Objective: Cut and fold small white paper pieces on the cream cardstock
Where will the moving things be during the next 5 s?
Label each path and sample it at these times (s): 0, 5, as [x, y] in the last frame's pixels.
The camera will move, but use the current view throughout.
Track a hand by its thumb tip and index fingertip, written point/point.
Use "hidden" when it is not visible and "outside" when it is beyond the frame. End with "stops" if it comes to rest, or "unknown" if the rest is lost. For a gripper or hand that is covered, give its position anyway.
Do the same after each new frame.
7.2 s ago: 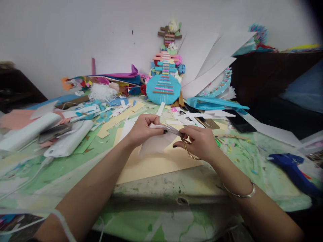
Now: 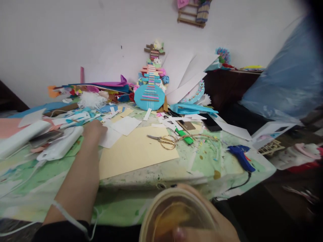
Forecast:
white paper piece: [109, 136] [127, 124]
left hand: [105, 130]/[101, 128] [146, 132]/[150, 130]
right hand: outside/[175, 198] [183, 133]/[181, 131]

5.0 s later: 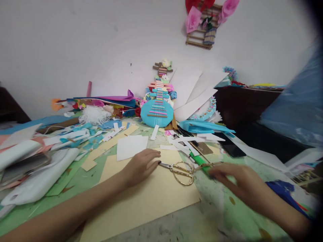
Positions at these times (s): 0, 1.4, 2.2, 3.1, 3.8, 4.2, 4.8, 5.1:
gold-handled scissors: [178, 170] [178, 170] [178, 170] [182, 162] [186, 172] stops
white paper piece: [131, 147] [131, 147] [132, 147] [125, 145] [131, 144] [130, 142] [134, 143] [149, 148]
bunch of white paper scraps: [181, 143] [191, 125] [188, 135] stops
left hand: [156, 162]/[160, 158] [139, 151]/[142, 151] [127, 143]/[127, 136] [117, 138]/[117, 131] [130, 151]/[132, 146] [130, 151]/[133, 149] [130, 147]/[134, 146] [144, 166]/[152, 164]
right hand: [206, 164]/[200, 160] [195, 123]/[197, 130] [193, 129]/[194, 129] [174, 168]/[177, 174] unknown

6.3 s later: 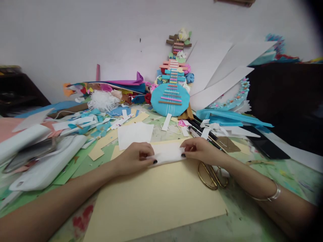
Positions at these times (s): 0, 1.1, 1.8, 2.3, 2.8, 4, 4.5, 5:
white paper piece: [168, 153] [165, 149] [165, 149] [166, 149] [170, 148] [179, 156] [176, 159] [183, 161]
left hand: [155, 159]/[151, 165] [151, 149]/[150, 146] [152, 149]/[154, 146] [156, 148]/[158, 146] [163, 146]/[162, 141] [172, 155]/[169, 147] [164, 154]/[163, 146] [175, 180]/[178, 161]
right hand: [184, 154]/[181, 153] [181, 145]/[178, 143] [180, 145]/[178, 144] [181, 146]/[179, 141] [179, 144]/[177, 145] [178, 148]/[177, 150] [176, 151]/[176, 154] [175, 150]/[176, 152]

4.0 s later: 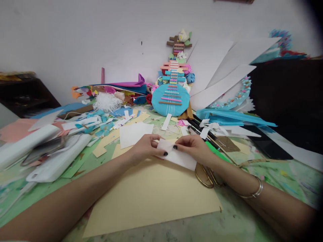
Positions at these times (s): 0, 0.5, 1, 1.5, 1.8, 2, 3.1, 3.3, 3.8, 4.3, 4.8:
white paper piece: [176, 154] [173, 157] [179, 159] [174, 155] [173, 155] [173, 155] [175, 156] [173, 155] [173, 155] [175, 157] [177, 146]
left hand: [169, 153]/[167, 145] [161, 152]/[161, 145] [170, 176]/[175, 159] [177, 182]/[167, 155] [182, 197]/[176, 165] [188, 212]/[184, 172] [182, 188]/[169, 157] [181, 188]/[168, 158] [187, 203]/[183, 171] [173, 191]/[179, 164] [129, 147]/[131, 150]
right hand: [175, 146]/[174, 149] [173, 150]/[173, 152] [173, 149]/[174, 151] [173, 149]/[174, 151] [172, 149]/[174, 150] [173, 149]/[174, 150] [174, 149]/[174, 150] [173, 149]/[174, 149] [173, 148]/[174, 149] [174, 148]/[173, 148] [186, 138]/[183, 130]

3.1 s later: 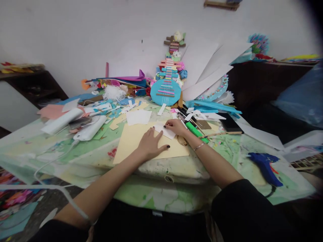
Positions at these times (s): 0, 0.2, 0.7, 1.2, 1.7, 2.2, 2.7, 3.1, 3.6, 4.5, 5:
white paper piece: [166, 131] [165, 131] [164, 130] [166, 131] [168, 125] stops
white paper piece: [137, 117] [137, 117] [137, 117] [137, 117] [137, 117] [140, 117] [139, 117] [135, 118] [141, 139] [146, 135] [145, 136]
left hand: [168, 146]/[162, 131] [168, 145]/[161, 131] [170, 151]/[170, 138] [162, 145]/[167, 131] [134, 124]/[136, 127] [133, 123]/[135, 127] [130, 125]/[134, 128] [138, 127]/[141, 129] [155, 149]/[154, 141] [134, 136]/[129, 130] [132, 137]/[128, 134]
right hand: [165, 126]/[166, 127] [165, 126]/[166, 127] [165, 126]/[166, 128] [166, 126]/[165, 127] [174, 119]/[173, 114] [187, 111]/[186, 108] [187, 110]/[186, 108] [173, 122]/[170, 118] [161, 140]/[157, 141] [159, 135]/[158, 133] [158, 134]/[159, 134]

